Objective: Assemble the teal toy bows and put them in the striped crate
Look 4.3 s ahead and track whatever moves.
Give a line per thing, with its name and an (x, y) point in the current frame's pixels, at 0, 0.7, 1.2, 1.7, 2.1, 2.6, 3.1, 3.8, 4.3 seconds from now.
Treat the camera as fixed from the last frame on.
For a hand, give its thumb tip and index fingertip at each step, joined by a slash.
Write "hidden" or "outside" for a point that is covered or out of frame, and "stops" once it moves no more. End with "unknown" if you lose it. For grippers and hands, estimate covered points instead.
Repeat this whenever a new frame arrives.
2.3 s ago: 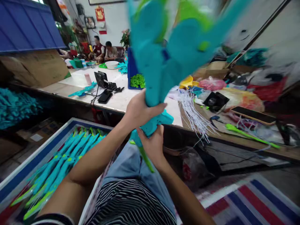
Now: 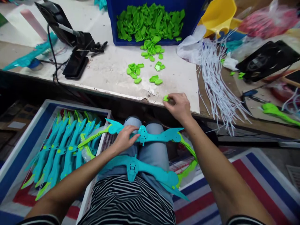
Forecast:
teal toy bow with green tips: (133, 167) (131, 170) (137, 166) (137, 167) (139, 170) (140, 168) stops
small green plastic cap: (165, 98) (130, 170) (137, 165) (137, 168) (139, 174) (140, 169) stops
small green plastic cap: (159, 82) (159, 82) (159, 82) (159, 82) (159, 82) (165, 78) (143, 135) stops
left hand: (138, 134)/(139, 129) (132, 158)/(136, 157) (140, 153)/(142, 154) (139, 164)/(144, 154) (141, 172)/(145, 158) (142, 126)/(143, 125) (147, 126)/(146, 131) (148, 133)/(145, 132) (148, 149)/(150, 135)
right hand: (165, 99)/(166, 98) (130, 175)/(127, 169) (137, 171)/(134, 167) (136, 167)/(139, 153) (149, 134)/(147, 133) (162, 81)/(164, 78) (143, 139)/(141, 136) (142, 138)/(143, 125) (158, 86)/(157, 83)

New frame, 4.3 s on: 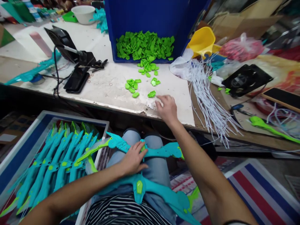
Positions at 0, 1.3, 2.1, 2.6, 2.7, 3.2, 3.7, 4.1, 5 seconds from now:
small green plastic cap: hidden (165, 110) (144, 151) (143, 151) (142, 151) (141, 160) (141, 150) stops
small green plastic cap: (152, 94) (152, 94) (152, 94) (152, 94) (152, 94) (152, 94) (151, 95) (163, 105) (164, 108)
left hand: (146, 164)/(148, 149) (148, 146)/(140, 146) (146, 144)/(140, 146) (145, 149)/(140, 147) (144, 149)/(140, 146) (144, 158)/(142, 152) (140, 171)/(143, 161) (142, 192)/(140, 173) (139, 193)/(145, 189)
right hand: (155, 102)/(153, 99) (163, 112)/(164, 104) (143, 157)/(141, 153) (141, 152)/(145, 141) (141, 151)/(145, 139) (143, 160)/(143, 150) (150, 95)/(150, 96) (165, 104)/(167, 106) (163, 110)/(163, 108)

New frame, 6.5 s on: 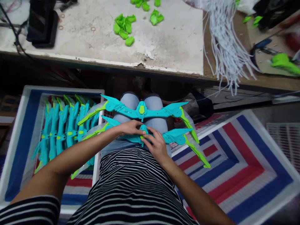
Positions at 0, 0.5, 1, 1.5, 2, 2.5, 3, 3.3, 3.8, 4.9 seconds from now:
teal toy bow with green tips: (143, 135) (141, 136) (138, 132) (136, 133) (136, 133) (139, 136) (139, 135) (141, 136) (150, 140) (144, 146)
small green plastic cap: (143, 136) (143, 138) (142, 132) (146, 135) (151, 137) (156, 140) (150, 138) (149, 138) (158, 140) (150, 144)
white string: hidden hidden hidden (237, 105) (233, 119) (240, 145) (233, 142) (232, 140) (222, 131) (155, 157)
left hand: (146, 134)/(143, 132) (144, 133)/(143, 131) (142, 121)/(140, 119) (201, 125)/(203, 115) (239, 138)/(231, 140) (203, 152)/(202, 156) (194, 151)/(198, 153) (195, 151)/(199, 153) (200, 155)/(202, 157) (109, 140)/(109, 136)
right hand: (142, 138)/(141, 135) (144, 134)/(144, 125) (202, 100)/(207, 97) (232, 107)/(226, 110) (230, 149)/(214, 144) (240, 163)/(229, 162) (232, 160)/(223, 159) (229, 160)/(222, 159) (213, 157)/(210, 154) (233, 124)/(233, 119)

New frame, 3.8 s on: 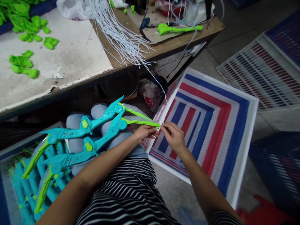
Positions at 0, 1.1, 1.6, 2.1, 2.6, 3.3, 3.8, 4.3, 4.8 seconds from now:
teal toy bow with green tips: (89, 148) (89, 158) stops
small green plastic cap: (89, 146) (88, 155) stops
white string: (165, 100) (129, 155) (129, 152) stops
white string: hidden (167, 94) (135, 79) (119, 82) (128, 74) (141, 103) (149, 119) (150, 121) (125, 118)
left hand: (157, 130)/(158, 131) (69, 168)/(72, 164) (97, 140)/(101, 133) (121, 114)/(114, 125) (81, 8)/(85, 33) (138, 133)/(139, 138) (149, 125)/(149, 125) (152, 123)/(151, 124) (98, 117)/(99, 120)
right hand: (161, 127)/(159, 126) (158, 94)/(157, 89) (142, 90)/(143, 94) (124, 109)/(118, 99) (152, 111)/(151, 115) (153, 117)/(153, 118) (151, 121)/(150, 121) (150, 122)/(149, 122) (150, 121)/(156, 109)

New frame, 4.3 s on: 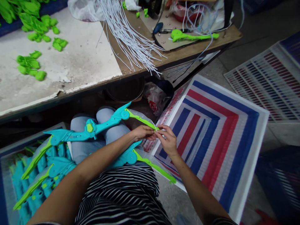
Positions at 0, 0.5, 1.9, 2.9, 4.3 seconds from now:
teal toy bow with green tips: (90, 129) (92, 127) (90, 124) (94, 123) (97, 128)
white string: (156, 130) (131, 127) (31, 158) (39, 153) outside
left hand: (157, 133)/(157, 133) (103, 126)/(105, 128) outside outside outside
right hand: (156, 132)/(155, 132) (155, 130)/(163, 119) (88, 126)/(82, 123) (91, 126)/(83, 123) outside

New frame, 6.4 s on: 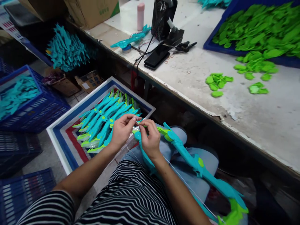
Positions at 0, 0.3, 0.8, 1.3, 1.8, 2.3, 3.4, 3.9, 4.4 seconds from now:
teal toy bow with green tips: (154, 167) (154, 167) (154, 167) (154, 167) (154, 167) (154, 167) (160, 165) (162, 181) (163, 181)
white string: (139, 122) (144, 119) (147, 116) (146, 116) (147, 122) (144, 127) (138, 116) stops
left hand: (138, 117)/(138, 119) (145, 117)/(143, 119) (153, 114)/(147, 117) (150, 116)/(148, 118) (152, 123)/(146, 125) (144, 129)/(147, 131) (131, 147)/(129, 152) (125, 145)/(123, 154) (133, 151)/(131, 155)
right hand: (141, 125)/(138, 127) (147, 117)/(143, 118) (147, 119)/(144, 113) (150, 117)/(146, 117) (150, 121)/(148, 124) (147, 127)/(144, 129) (121, 140)/(117, 133) (130, 139)/(126, 131) (131, 140)/(127, 131)

